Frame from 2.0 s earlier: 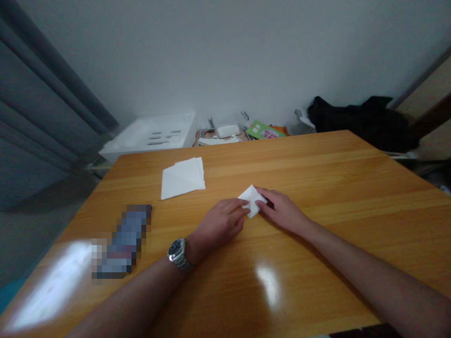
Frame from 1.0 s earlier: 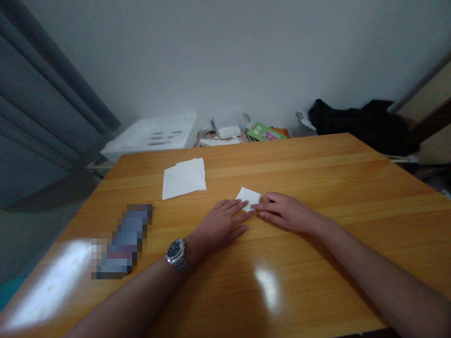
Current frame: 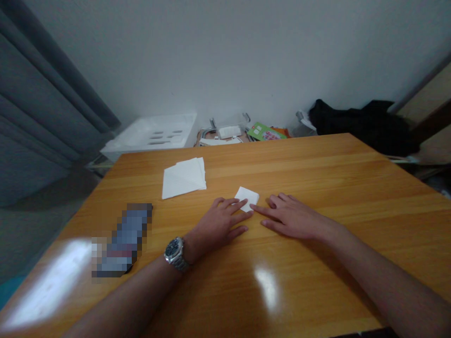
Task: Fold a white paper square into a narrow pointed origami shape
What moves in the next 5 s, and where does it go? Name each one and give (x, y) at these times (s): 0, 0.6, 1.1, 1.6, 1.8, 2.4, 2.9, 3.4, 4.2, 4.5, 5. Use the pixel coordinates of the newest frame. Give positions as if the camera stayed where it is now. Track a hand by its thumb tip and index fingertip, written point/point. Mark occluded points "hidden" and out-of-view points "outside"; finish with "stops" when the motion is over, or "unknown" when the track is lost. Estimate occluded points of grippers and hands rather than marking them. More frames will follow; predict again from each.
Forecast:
left hand: (247, 229)/(253, 214) (247, 229)/(254, 214) (245, 230)/(254, 212) (245, 228)/(247, 207) (244, 227)/(248, 206) (231, 207)/(236, 198) (243, 220)/(248, 206) (245, 224)/(249, 207) (246, 225)/(249, 208) (244, 220)/(241, 204) (243, 218)/(242, 199)
right hand: (264, 222)/(253, 207) (266, 208)/(258, 195) (262, 217)/(250, 202) (263, 220)/(250, 206) (264, 228)/(250, 211) (263, 227)/(250, 212) (262, 226)/(249, 210) (264, 225)/(250, 206) (267, 208)/(260, 192) (265, 214)/(256, 199) (261, 225)/(250, 210)

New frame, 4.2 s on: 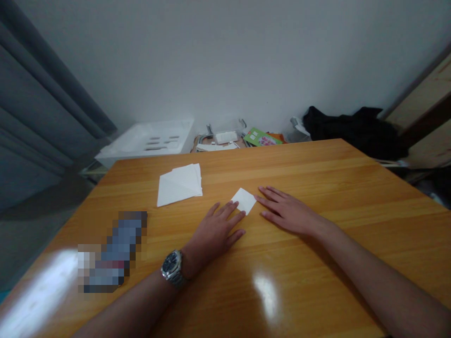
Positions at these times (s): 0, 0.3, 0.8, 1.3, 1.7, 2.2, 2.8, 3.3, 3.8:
small folded white paper: (244, 201) (242, 199) (242, 203) (241, 204) (240, 205) (242, 210) stops
left hand: (243, 232)/(246, 214) (241, 226)/(238, 210) (240, 225)/(239, 205) (240, 224)/(239, 205) (239, 223)/(239, 204) (239, 226)/(241, 208) stops
right hand: (264, 214)/(256, 198) (262, 220)/(252, 205) (258, 232)/(247, 216) (257, 235)/(245, 214) (256, 237)/(243, 217) (257, 227)/(245, 211) stops

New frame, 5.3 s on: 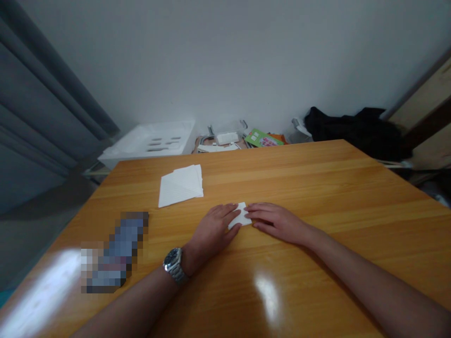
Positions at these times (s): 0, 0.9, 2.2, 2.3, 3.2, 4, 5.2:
small folded white paper: (241, 215) (242, 217) (249, 222) stops
left hand: (238, 225)/(242, 212) (240, 228)/(244, 214) (247, 239)/(253, 225) (247, 239)/(253, 226) (248, 239)/(255, 227) (249, 241)/(254, 229) (248, 254)/(255, 240)
right hand: (255, 225)/(244, 220) (254, 221)/(249, 222) (256, 214)/(255, 215) (256, 214)/(254, 213) (253, 212)/(257, 214) stops

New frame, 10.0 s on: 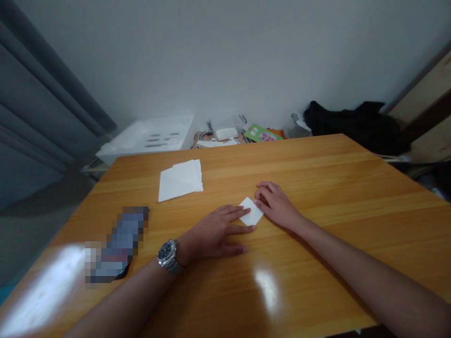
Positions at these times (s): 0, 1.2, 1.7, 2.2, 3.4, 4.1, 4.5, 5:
left hand: (245, 253)/(255, 231) (248, 248)/(259, 227) (248, 247)/(255, 222) (249, 247)/(256, 222) (242, 227)/(247, 212) (241, 224)/(246, 215) stops
right hand: (257, 200)/(258, 199) (259, 201)/(260, 200) (257, 203)/(259, 201) (254, 213)/(257, 202) (255, 212)/(248, 206) (254, 214)/(245, 209) (254, 213)/(246, 210) (255, 208)/(249, 207)

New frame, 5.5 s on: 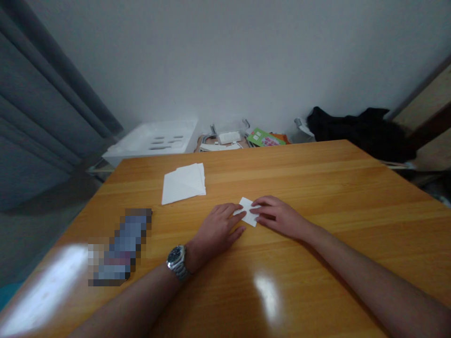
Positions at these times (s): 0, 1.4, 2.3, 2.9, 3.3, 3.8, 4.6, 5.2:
left hand: (243, 229)/(248, 215) (239, 218)/(240, 216) (242, 222)/(244, 221) (249, 240)/(252, 224) (247, 232)/(252, 224) (248, 232)/(253, 225) (251, 239)/(257, 225) (250, 238)/(255, 222)

